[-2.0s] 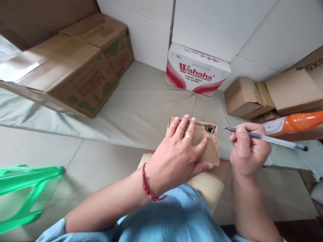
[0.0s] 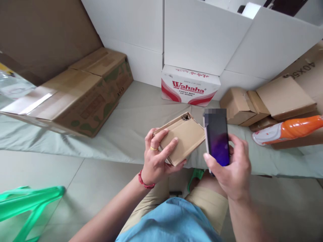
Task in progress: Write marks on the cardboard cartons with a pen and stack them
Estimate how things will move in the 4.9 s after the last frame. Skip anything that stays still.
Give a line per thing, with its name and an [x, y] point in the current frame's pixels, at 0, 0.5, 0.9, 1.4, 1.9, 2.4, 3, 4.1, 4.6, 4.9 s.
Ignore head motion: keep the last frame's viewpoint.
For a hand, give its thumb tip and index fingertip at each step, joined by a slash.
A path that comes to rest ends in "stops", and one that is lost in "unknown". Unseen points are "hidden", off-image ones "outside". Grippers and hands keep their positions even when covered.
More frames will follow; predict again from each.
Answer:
black smartphone: [217, 138] [193, 133] [193, 132] [242, 157] [247, 158] stops
plain brown carton: [180, 138] [172, 139] [173, 139] [183, 137] [184, 129] [189, 125] [166, 130] hidden hidden [80, 37]
left hand: [184, 157]/[178, 141] [185, 156]/[175, 142] [184, 155]/[175, 142] [172, 174]/[147, 139] [169, 153]/[160, 139] [164, 134]/[169, 128] [174, 154]/[156, 137] unknown
right hand: [205, 153]/[223, 136] [182, 146]/[203, 129] [182, 145]/[203, 128] [232, 158]/[248, 155] [239, 158]/[252, 159] [192, 144]/[193, 136] [183, 152]/[181, 153] [192, 151]/[190, 150] stops

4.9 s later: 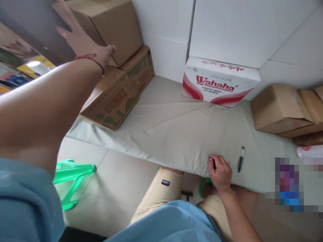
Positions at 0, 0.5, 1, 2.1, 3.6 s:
plain brown carton: [108, 28] [113, 58] stops
plain brown carton: [279, 109] [279, 109] [279, 109] [276, 109] [234, 192]
left hand: [121, 45]/[49, 2] [125, 134]/[133, 131] [121, 120]/[126, 117] [143, 138]/[143, 130] [150, 147]/[150, 140]
right hand: [212, 159]/[208, 157] [211, 158]/[208, 157] [211, 158]/[208, 156] [273, 118]/[300, 113] [276, 197]/[250, 186]

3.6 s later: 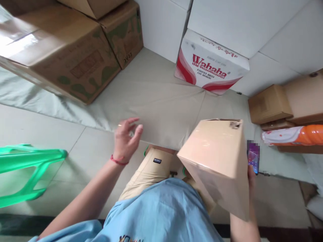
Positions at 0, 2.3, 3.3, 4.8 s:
plain brown carton: [217, 163] [188, 149] [188, 144] [205, 153]
left hand: [142, 125]/[140, 119] [163, 143]/[163, 141] [156, 138]/[159, 134] [152, 158]/[157, 146]
right hand: [247, 164]/[229, 159] [212, 162]/[201, 168] [204, 165]/[201, 161] [230, 156]/[221, 148]

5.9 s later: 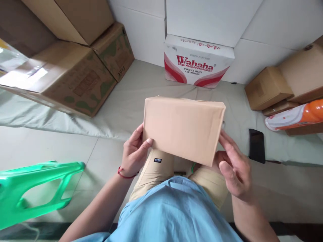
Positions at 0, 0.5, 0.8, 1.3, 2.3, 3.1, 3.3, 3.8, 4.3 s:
black and clear pen: [218, 130] [218, 130] [218, 130] [218, 130] [228, 120] [200, 83] [198, 85] [196, 85] [201, 88]
plain brown carton: [183, 130] [185, 126] [180, 131] [175, 118] [179, 121] [177, 123] stops
left hand: [151, 139]/[147, 123] [139, 138]/[154, 129] [139, 138]/[151, 126] [167, 134]/[164, 107] [197, 144]/[204, 128] [201, 145]/[203, 127] stops
right hand: [220, 163]/[217, 134] [211, 144]/[214, 120] [211, 132]/[207, 128] unknown

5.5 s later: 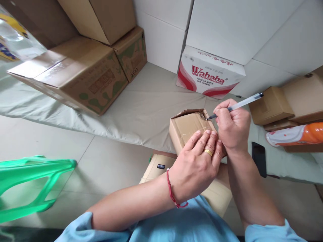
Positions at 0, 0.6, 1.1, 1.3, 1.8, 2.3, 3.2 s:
right hand: [219, 109]/[216, 116] [214, 108]/[212, 115] [211, 106]/[210, 112] [211, 106]/[210, 112] [211, 106]/[210, 112] [211, 106]/[210, 112] [212, 108]/[210, 115]

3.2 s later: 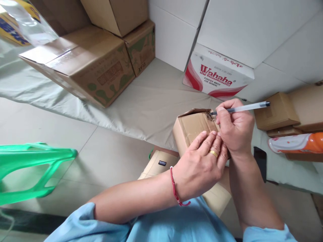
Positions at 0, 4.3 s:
black and clear pen: [240, 109] [226, 143]
left hand: [224, 159]/[226, 144] [156, 126]/[155, 121]

